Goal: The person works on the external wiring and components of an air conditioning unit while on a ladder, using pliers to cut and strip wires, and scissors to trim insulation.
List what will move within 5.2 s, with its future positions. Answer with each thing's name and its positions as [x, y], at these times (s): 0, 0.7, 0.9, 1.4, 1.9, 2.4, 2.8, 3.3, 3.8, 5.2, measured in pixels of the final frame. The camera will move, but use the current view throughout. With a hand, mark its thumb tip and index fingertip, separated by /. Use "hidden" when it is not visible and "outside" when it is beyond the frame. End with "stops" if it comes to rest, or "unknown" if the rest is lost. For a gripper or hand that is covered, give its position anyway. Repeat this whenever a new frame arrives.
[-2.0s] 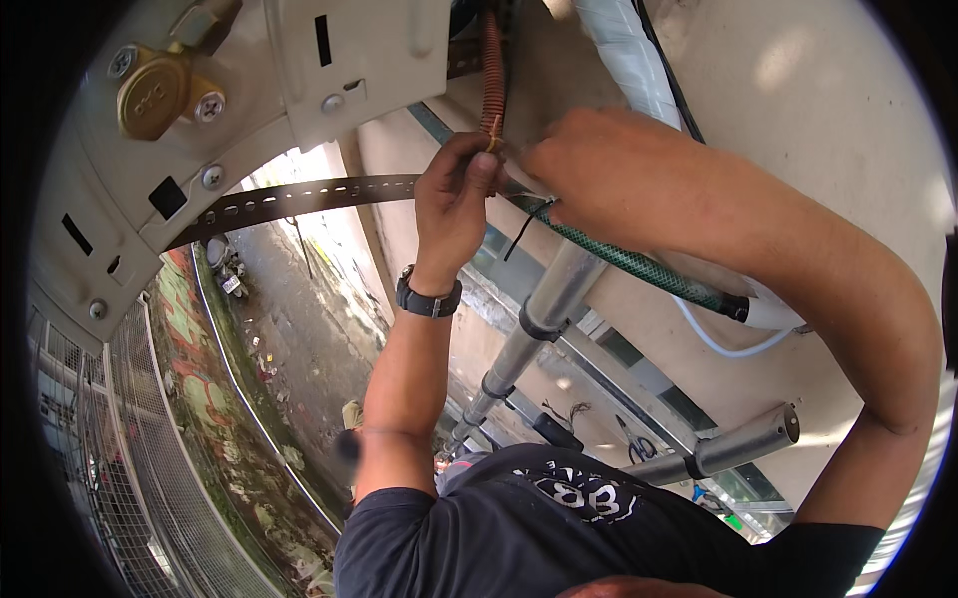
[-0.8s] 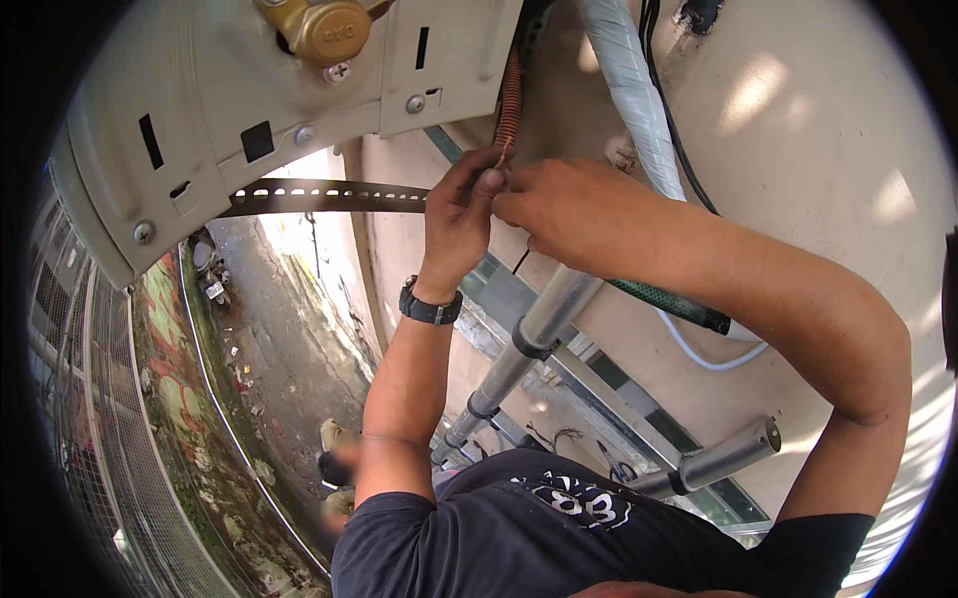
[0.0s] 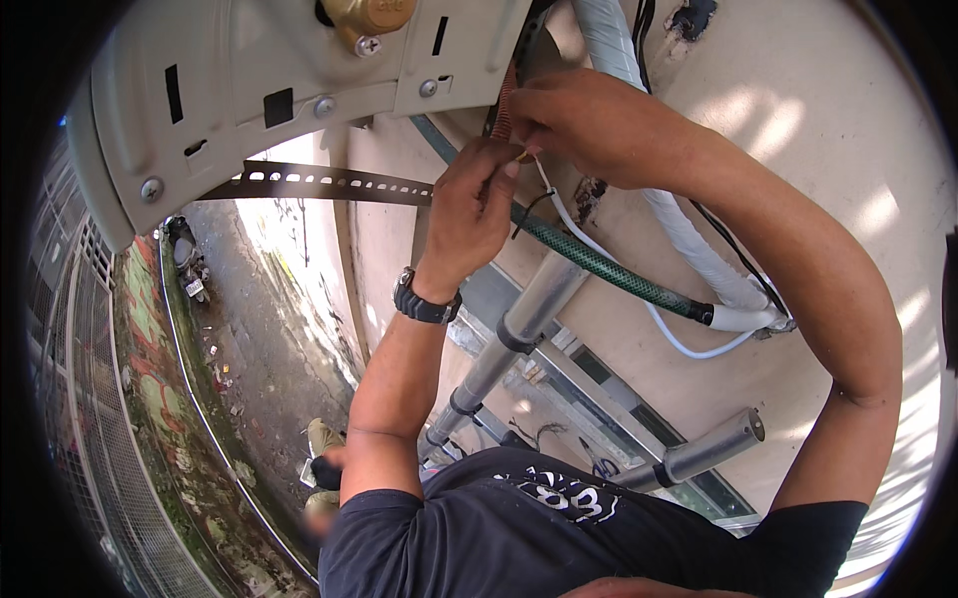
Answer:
left hand: [513, 163]/[521, 150] [536, 174]/[525, 161] [532, 171]/[527, 163] [528, 172]/[527, 165] [531, 170]/[529, 166] [528, 172]/[529, 165] [532, 171]/[534, 164] [532, 165]/[529, 157] stops
right hand: [536, 139]/[529, 127] [534, 140]/[526, 121] [539, 144]/[547, 135] [571, 171]/[556, 154] [568, 153]/[556, 138] [559, 172]/[540, 156] [563, 165]/[546, 149] [544, 157]/[545, 145] [592, 141]/[555, 110] [577, 168]/[549, 151]

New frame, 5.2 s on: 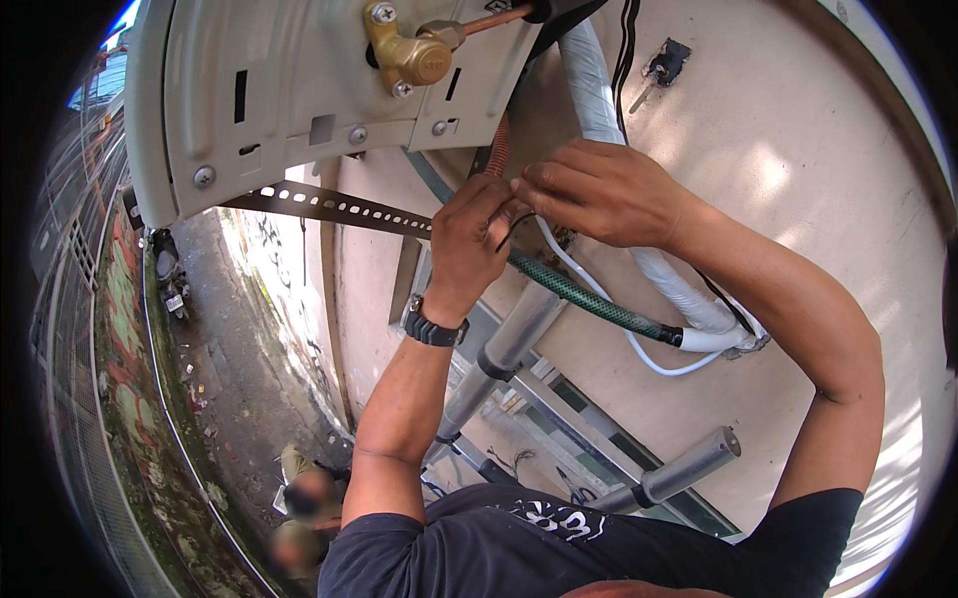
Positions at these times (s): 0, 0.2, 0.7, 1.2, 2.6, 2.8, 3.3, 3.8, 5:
right hand: [557, 204]/[532, 188] [549, 205]/[521, 183] [537, 197]/[538, 190] [564, 196]/[548, 183] [551, 193]/[550, 171] [574, 181]/[557, 159] [531, 185]/[531, 173] [561, 203]/[547, 186] [548, 191]/[547, 179]

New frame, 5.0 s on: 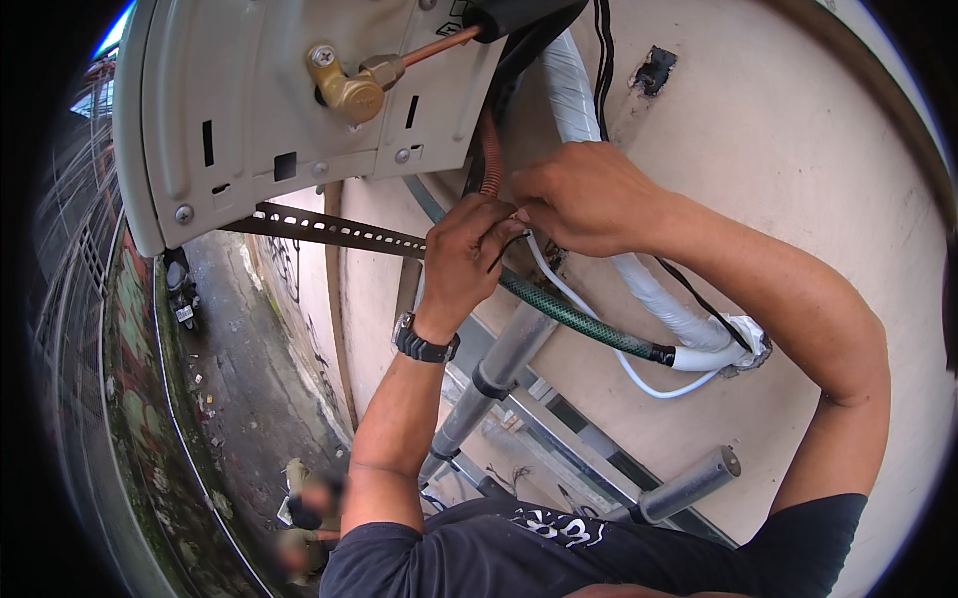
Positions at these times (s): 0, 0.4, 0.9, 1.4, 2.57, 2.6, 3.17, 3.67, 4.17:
white electrical cable with stripped ends: [593, 309] [591, 309] [595, 308] [597, 308] [541, 330] [536, 321] [504, 293] [472, 273] [480, 283]
orange corrugated conduit with wires: [493, 160] [492, 160] [486, 160] [482, 165] [454, 149] [452, 149] hidden hidden hidden
left hand: [512, 220]/[516, 210] [502, 224]/[508, 215] [500, 222]/[500, 217] [505, 215]/[494, 210] [432, 192]/[422, 184] [433, 189]/[423, 181] [480, 185]/[463, 180] [418, 177]/[411, 176] [445, 183]/[439, 182]
right hand: [533, 210]/[532, 198] [547, 213]/[535, 195] [529, 223]/[525, 213] [535, 207]/[523, 192] [860, 506]/[862, 482] [864, 529]/[860, 507] [645, 574]/[638, 584] [645, 564]/[634, 574] [663, 562]/[657, 562]

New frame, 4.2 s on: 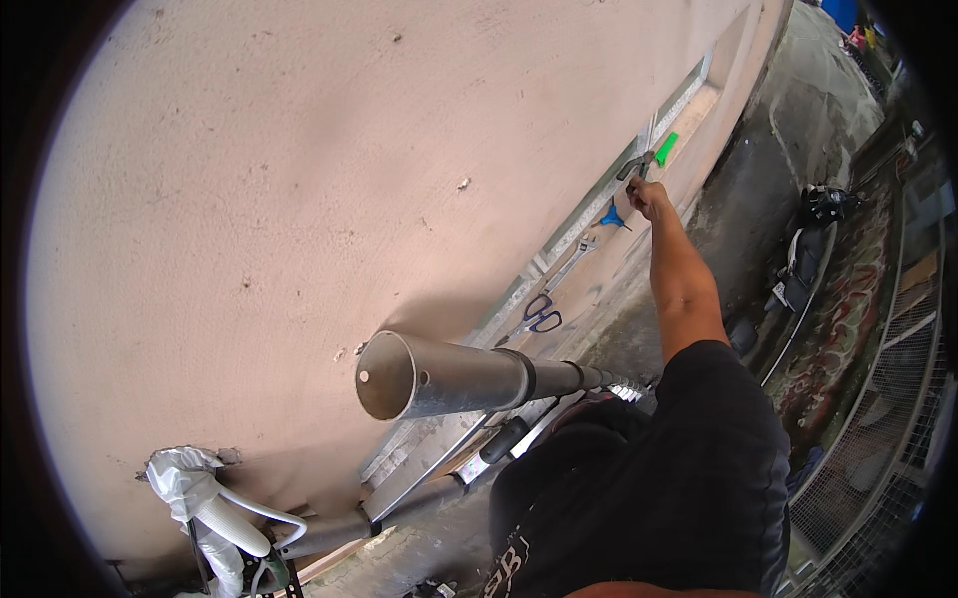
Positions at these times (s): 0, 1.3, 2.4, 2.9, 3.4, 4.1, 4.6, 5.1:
teal-handled pliers: [638, 167] hidden [187, 543] [185, 546] [192, 549] [179, 526] [169, 527] [176, 533]
white electrical cable with stripped ends: [292, 538] [262, 548] [271, 581] [273, 584] [269, 578] [268, 574] [273, 584] [271, 585]
left hand: outside [252, 597]/[246, 597] stops

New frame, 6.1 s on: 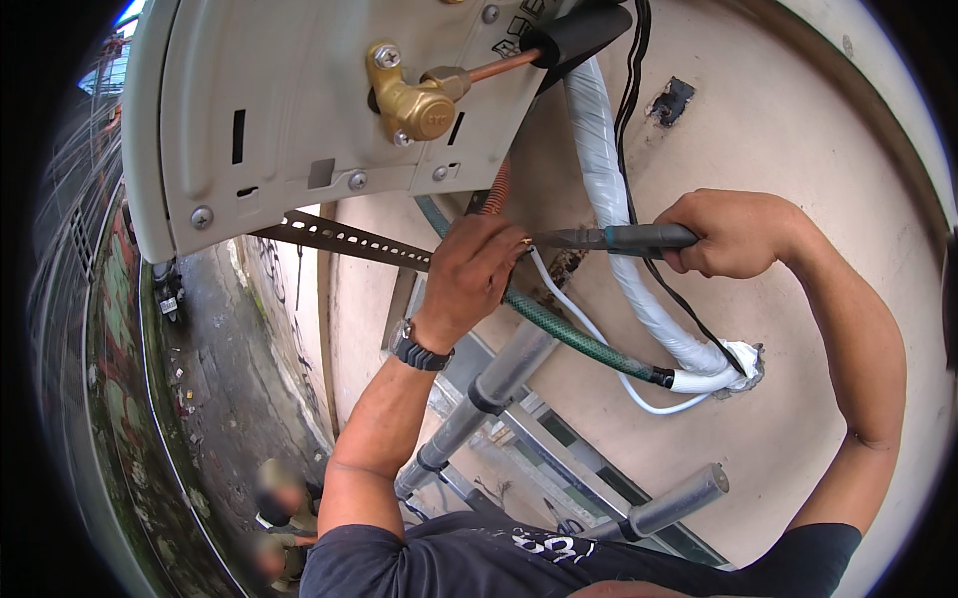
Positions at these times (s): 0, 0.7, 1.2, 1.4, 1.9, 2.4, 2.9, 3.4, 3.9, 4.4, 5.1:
teal-handled pliers: [614, 238] [619, 214] [617, 222] [617, 226] [613, 240] [627, 214] [617, 217] [621, 223] [620, 232] [626, 210] [614, 205]
right hand: [687, 264]/[689, 271] [672, 201]/[673, 189] [670, 209]/[680, 207] [671, 217]/[679, 209] [712, 263]/[693, 253] [683, 203]/[686, 190] [673, 202]/[679, 199] [674, 216]/[684, 210] [714, 260]/[692, 249] [673, 196]/[674, 183] [668, 190]/[676, 190]

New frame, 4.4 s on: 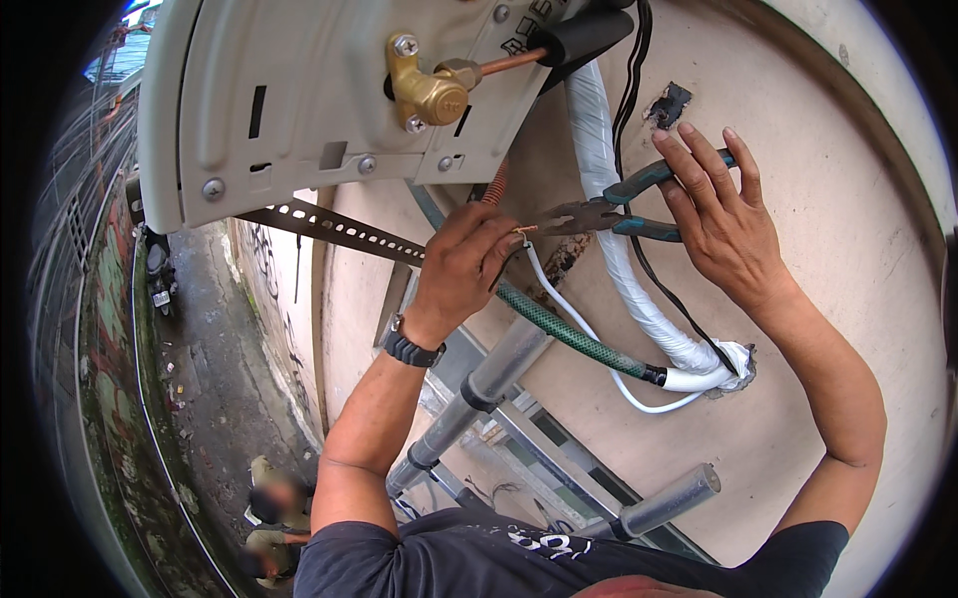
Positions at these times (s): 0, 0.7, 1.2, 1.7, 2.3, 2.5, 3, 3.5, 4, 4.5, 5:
teal-handled pliers: [620, 211] [609, 206] [613, 208] [611, 209] [608, 214] [605, 224] [626, 201] [607, 201] [602, 202] [603, 210] [599, 217]
right hand: [666, 198]/[668, 186] [662, 193]/[669, 192] [659, 202]/[673, 201] [658, 201]/[670, 200] [662, 210]/[665, 200] [673, 232]/[668, 225] [690, 204]/[679, 189] [652, 180]/[655, 172] [651, 182]/[656, 177] [666, 209]/[659, 199] [680, 245]/[668, 248]

